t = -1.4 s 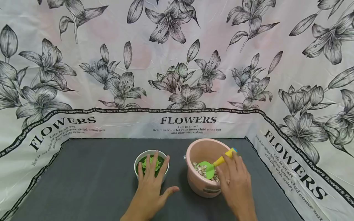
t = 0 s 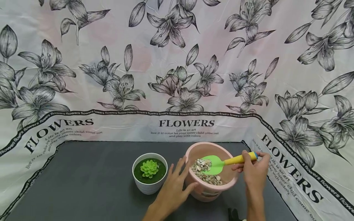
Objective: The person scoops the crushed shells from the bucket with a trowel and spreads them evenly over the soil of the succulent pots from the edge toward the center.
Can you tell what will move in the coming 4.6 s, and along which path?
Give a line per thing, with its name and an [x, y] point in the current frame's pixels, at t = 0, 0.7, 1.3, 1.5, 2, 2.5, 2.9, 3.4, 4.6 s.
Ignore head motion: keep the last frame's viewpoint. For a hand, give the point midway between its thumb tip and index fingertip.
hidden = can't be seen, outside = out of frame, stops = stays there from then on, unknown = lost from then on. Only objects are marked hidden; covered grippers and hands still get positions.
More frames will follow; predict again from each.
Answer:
green trowel with yellow and blue handle: [227, 161] [202, 156] [174, 161] [173, 161] [161, 166] [158, 168] [156, 169] stops
white pot with green succulent: [150, 173] [150, 173] [149, 174] [149, 174] [149, 175] [150, 177] [150, 179] [150, 181] [149, 183]
left hand: [196, 169] [160, 164] [145, 172] [146, 173] [148, 181] [149, 180] [148, 181] stops
right hand: [251, 149] [226, 143] [194, 147] [191, 148] [176, 152] [170, 155] [166, 155] stops

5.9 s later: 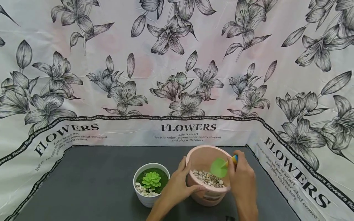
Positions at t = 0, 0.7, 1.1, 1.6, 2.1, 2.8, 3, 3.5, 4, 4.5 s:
green trowel with yellow and blue handle: [226, 165] [218, 168] [214, 169] [220, 167] [226, 164] [207, 160] [198, 161] [177, 165] [166, 169] [157, 169]
left hand: [200, 170] [199, 171] [199, 171] [198, 170] [196, 170] [167, 163] [159, 165] [148, 176] [150, 181] [148, 186]
right hand: [233, 154] [226, 157] [228, 156] [239, 154] [246, 154] [230, 149] [219, 148] [196, 150] [180, 152] [167, 154]

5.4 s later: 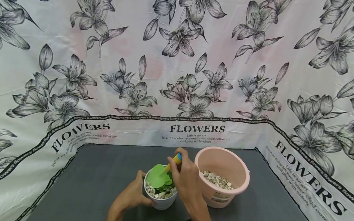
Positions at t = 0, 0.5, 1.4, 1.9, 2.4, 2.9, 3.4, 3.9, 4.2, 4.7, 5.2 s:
green trowel with yellow and blue handle: [165, 171] [168, 168] [225, 152] [233, 166] [228, 170] [222, 170] [227, 169] [236, 169] [237, 167] [226, 165] [204, 168]
left hand: [155, 189] [159, 188] [179, 169] [206, 170] [207, 173] [207, 173] [206, 173] [206, 174] [204, 174] [187, 173] [160, 175]
right hand: [174, 155] [178, 155] [244, 145] [241, 158] [234, 163] [236, 159] [247, 159] [258, 161] [261, 159] [249, 156] [226, 156]

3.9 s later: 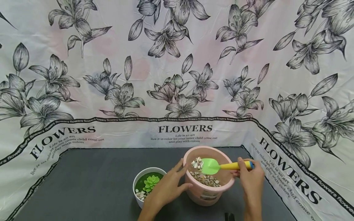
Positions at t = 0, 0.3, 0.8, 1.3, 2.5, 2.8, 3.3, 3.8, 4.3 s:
green trowel with yellow and blue handle: [222, 166] [224, 164] [213, 163] [192, 167] [156, 174] [154, 175] [156, 174] [177, 164] [220, 160]
left hand: [194, 173] [192, 173] [175, 173] [148, 177] [149, 189] [149, 187] [146, 195] [148, 186] [162, 166]
right hand: [243, 158] [245, 155] [234, 153] [213, 154] [164, 163] [161, 164] [164, 165] [192, 154] [230, 149]

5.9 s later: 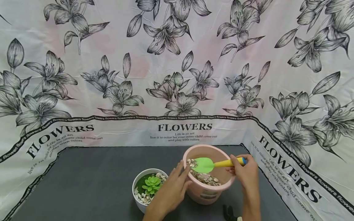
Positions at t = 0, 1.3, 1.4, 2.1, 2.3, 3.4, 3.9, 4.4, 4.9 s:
green trowel with yellow and blue handle: [217, 164] [222, 164] [221, 164] [198, 165] [189, 167] [158, 173] [159, 172] [178, 161] [216, 156]
left hand: [194, 173] [192, 174] [190, 174] [165, 171] [155, 172] [147, 182] [143, 194] [147, 191] [156, 174]
right hand: [236, 156] [245, 154] [244, 154] [220, 153] [210, 153] [168, 160] [170, 161] [195, 152] [235, 147]

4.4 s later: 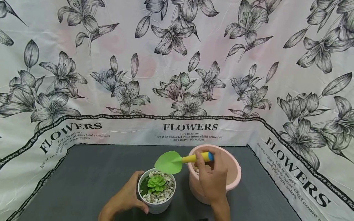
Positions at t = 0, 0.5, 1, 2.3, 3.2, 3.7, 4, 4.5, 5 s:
green trowel with yellow and blue handle: [184, 160] [222, 156] [222, 165] [215, 168] [229, 166] [228, 165] [226, 165] [225, 165] [215, 165]
left hand: [152, 188] [162, 172] [193, 169] [202, 178] [202, 178] [202, 175] [200, 173] [194, 170] [169, 170]
right hand: [201, 151] [241, 148] [224, 156] [228, 160] [250, 161] [251, 159] [250, 159] [248, 158] [239, 157]

